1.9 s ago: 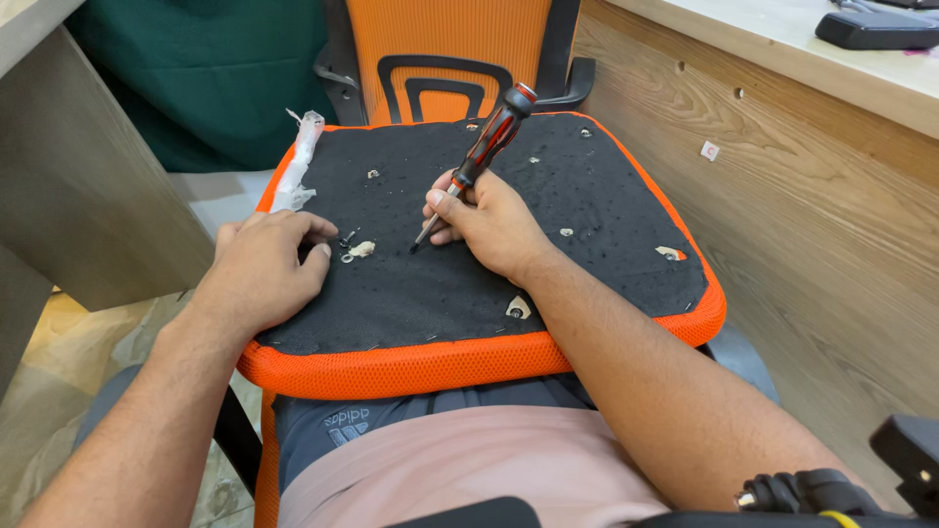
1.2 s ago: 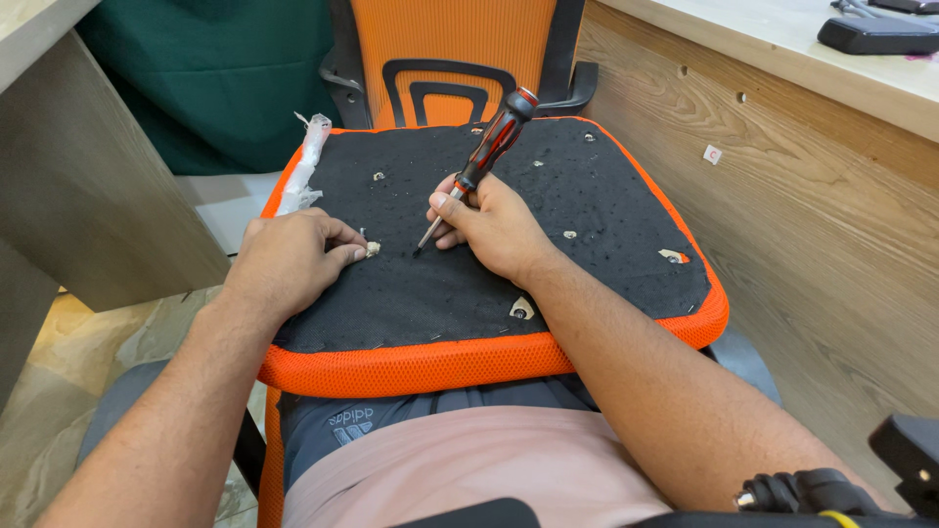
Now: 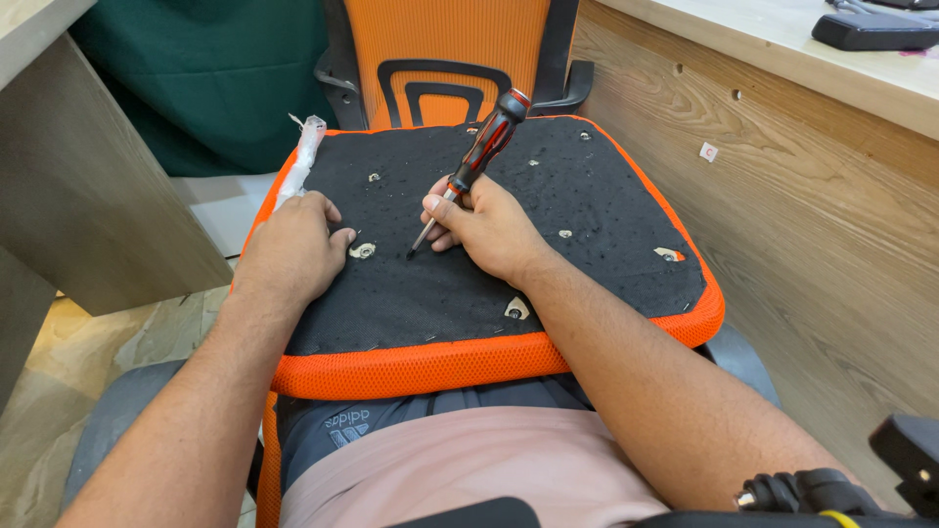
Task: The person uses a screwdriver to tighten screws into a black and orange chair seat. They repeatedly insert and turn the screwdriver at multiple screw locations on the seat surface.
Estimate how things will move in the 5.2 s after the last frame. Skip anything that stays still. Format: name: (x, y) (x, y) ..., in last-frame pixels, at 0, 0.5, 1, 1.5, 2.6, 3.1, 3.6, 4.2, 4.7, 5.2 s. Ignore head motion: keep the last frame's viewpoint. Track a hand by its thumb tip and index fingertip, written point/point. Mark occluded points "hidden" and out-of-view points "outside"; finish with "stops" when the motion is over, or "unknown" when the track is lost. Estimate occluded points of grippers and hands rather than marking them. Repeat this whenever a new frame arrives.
red and black screwdriver: (472, 166) (472, 163) (472, 163) (472, 164) (472, 167) (384, 154) (389, 156) (378, 124) (401, 243) (408, 227)
small black screw: (357, 233) (356, 227) (360, 246) (362, 247) hidden hidden (364, 251) hidden hidden hidden
left hand: (347, 237)/(330, 228) (347, 223)/(348, 221) (364, 236)/(361, 240) (367, 236)/(362, 240) (334, 249)/(313, 230) (357, 258)/(345, 250) (353, 256)/(356, 253) (363, 257)/(355, 255) (358, 261)/(305, 199) (320, 258)/(316, 207)
right hand: (428, 196)/(430, 199) (428, 194)/(431, 194) (428, 194)/(430, 197) (428, 194)/(430, 197) (429, 197)/(430, 196) (348, 194)/(359, 190) (358, 195)/(363, 174) (375, 182)/(379, 149) (416, 252)/(410, 233) (428, 240)/(420, 220)

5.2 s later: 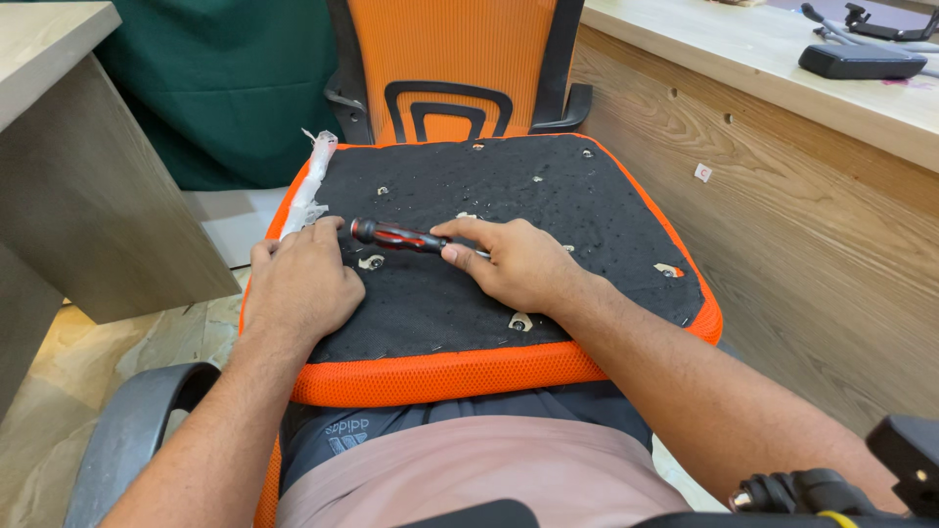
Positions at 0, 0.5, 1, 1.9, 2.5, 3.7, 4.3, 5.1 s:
red and black screwdriver: (423, 242) (429, 253) (438, 193) (400, 163) (372, 173) (358, 171) stops
left hand: (335, 271)/(332, 222) (335, 270)/(334, 225) (334, 268)/(344, 254) (368, 270)/(359, 265) stops
right hand: (442, 254)/(434, 235) (446, 265)/(438, 243) (459, 208)/(450, 201) (389, 196)/(385, 189) (367, 212)/(365, 210) (350, 225)/(349, 219) (361, 216)/(347, 209) (365, 216)/(351, 221)

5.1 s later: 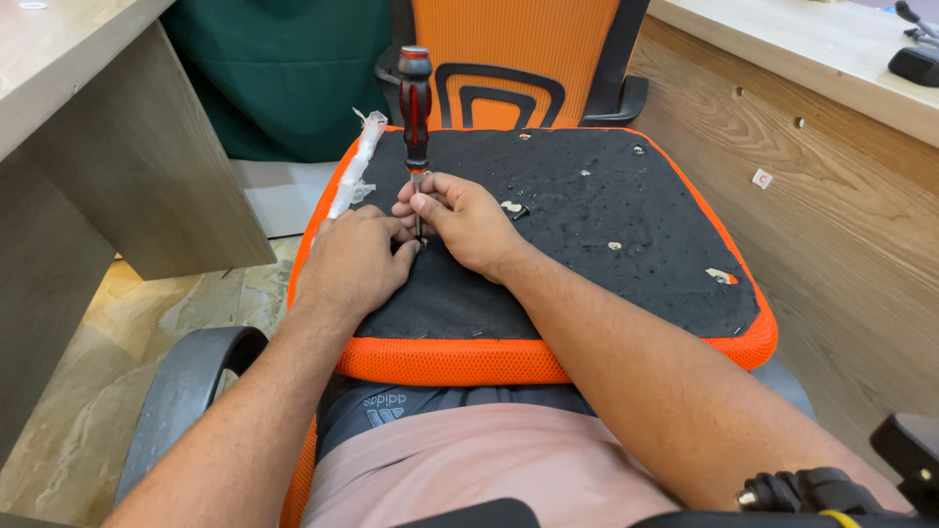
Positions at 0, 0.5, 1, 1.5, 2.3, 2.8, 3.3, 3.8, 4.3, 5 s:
left hand: (415, 249)/(407, 242) (402, 230)/(379, 247) (401, 236)/(381, 250) (407, 229)/(388, 256) (414, 251)/(397, 239) (418, 251)/(403, 247) (415, 249)/(408, 239) (413, 248)/(407, 242) (423, 250)/(407, 244) (423, 249)/(410, 241)
right hand: (415, 196)/(401, 199) (415, 204)/(409, 196) (420, 198)/(410, 190) (411, 200)/(407, 193) (411, 204)/(413, 206) (408, 205)/(408, 203) (414, 203)/(408, 202) (418, 196)/(409, 204) (410, 204)/(427, 210) (419, 197)/(415, 198)

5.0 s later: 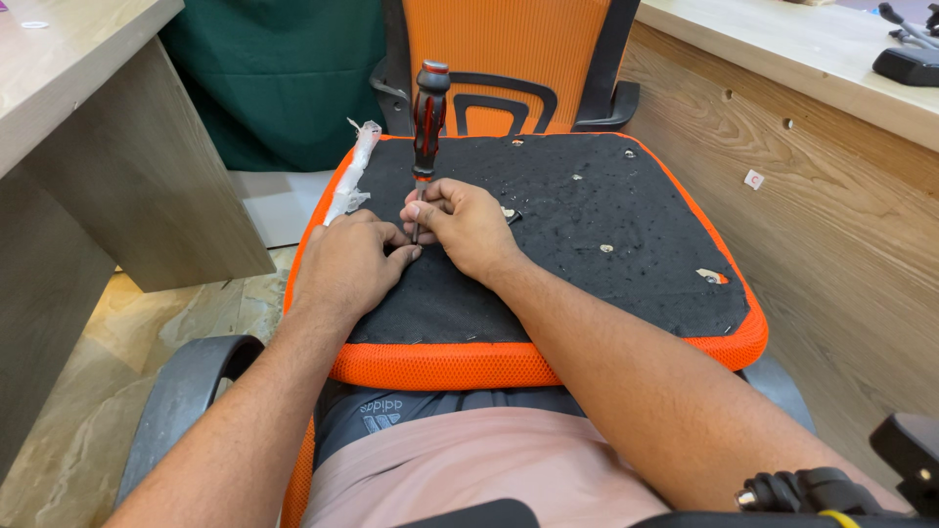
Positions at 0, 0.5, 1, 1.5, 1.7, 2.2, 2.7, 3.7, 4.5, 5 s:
red and black screwdriver: (424, 158) (450, 158) (583, 123) (728, 131) (703, 127) (672, 138) (641, 142) (638, 146) (636, 144) (620, 142)
black and orange chair seat: (525, 258) (525, 260) (485, 262) (467, 253) stops
small black screw: (515, 219) (515, 219) (515, 219) hidden hidden hidden (605, 223) (601, 223) (595, 224) (584, 223)
left hand: (417, 254)/(404, 247) (420, 254)/(406, 248) (457, 240)/(433, 208) (482, 219)/(483, 203) (480, 219)/(487, 211) (487, 221)/(491, 220) (582, 239)/(575, 231) (577, 244)/(579, 227) (570, 242)/(567, 233) (563, 240)/(554, 230)
right hand: (412, 203)/(408, 205) (420, 201)/(421, 196) (557, 163)/(554, 162) (676, 148)/(673, 151) (658, 153)/(656, 159) (636, 165)/(635, 169) (610, 177)/(605, 178) (609, 180)/(603, 181) (606, 182)/(600, 183) (589, 181)/(584, 179)

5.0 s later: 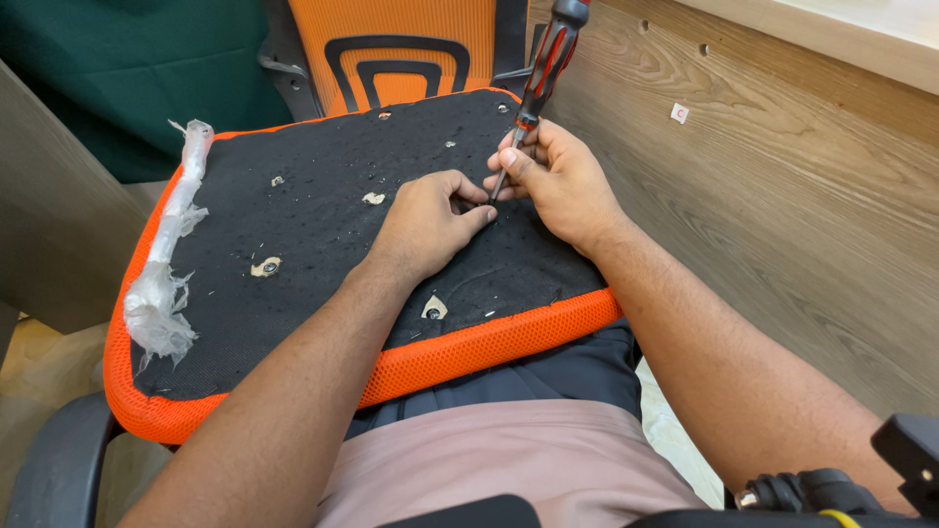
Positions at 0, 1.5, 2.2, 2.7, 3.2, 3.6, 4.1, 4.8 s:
red and black screwdriver: (534, 103) (488, 97) (486, 91) (486, 93) (484, 97) (486, 99) (480, 99) (498, 100)
left hand: (491, 217)/(480, 207) (491, 213)/(474, 180) (489, 213)/(471, 186) (491, 213)/(473, 179) (487, 216)/(467, 181) (487, 219)/(471, 184) (482, 217)/(470, 183) (460, 211)/(473, 177)
right hand: (507, 149)/(503, 148) (479, 161)/(476, 156) (473, 152)/(480, 153) (478, 154)/(472, 151) (486, 152)/(464, 148) (476, 163)/(478, 156) (478, 163)/(475, 153) (481, 156)/(483, 151)

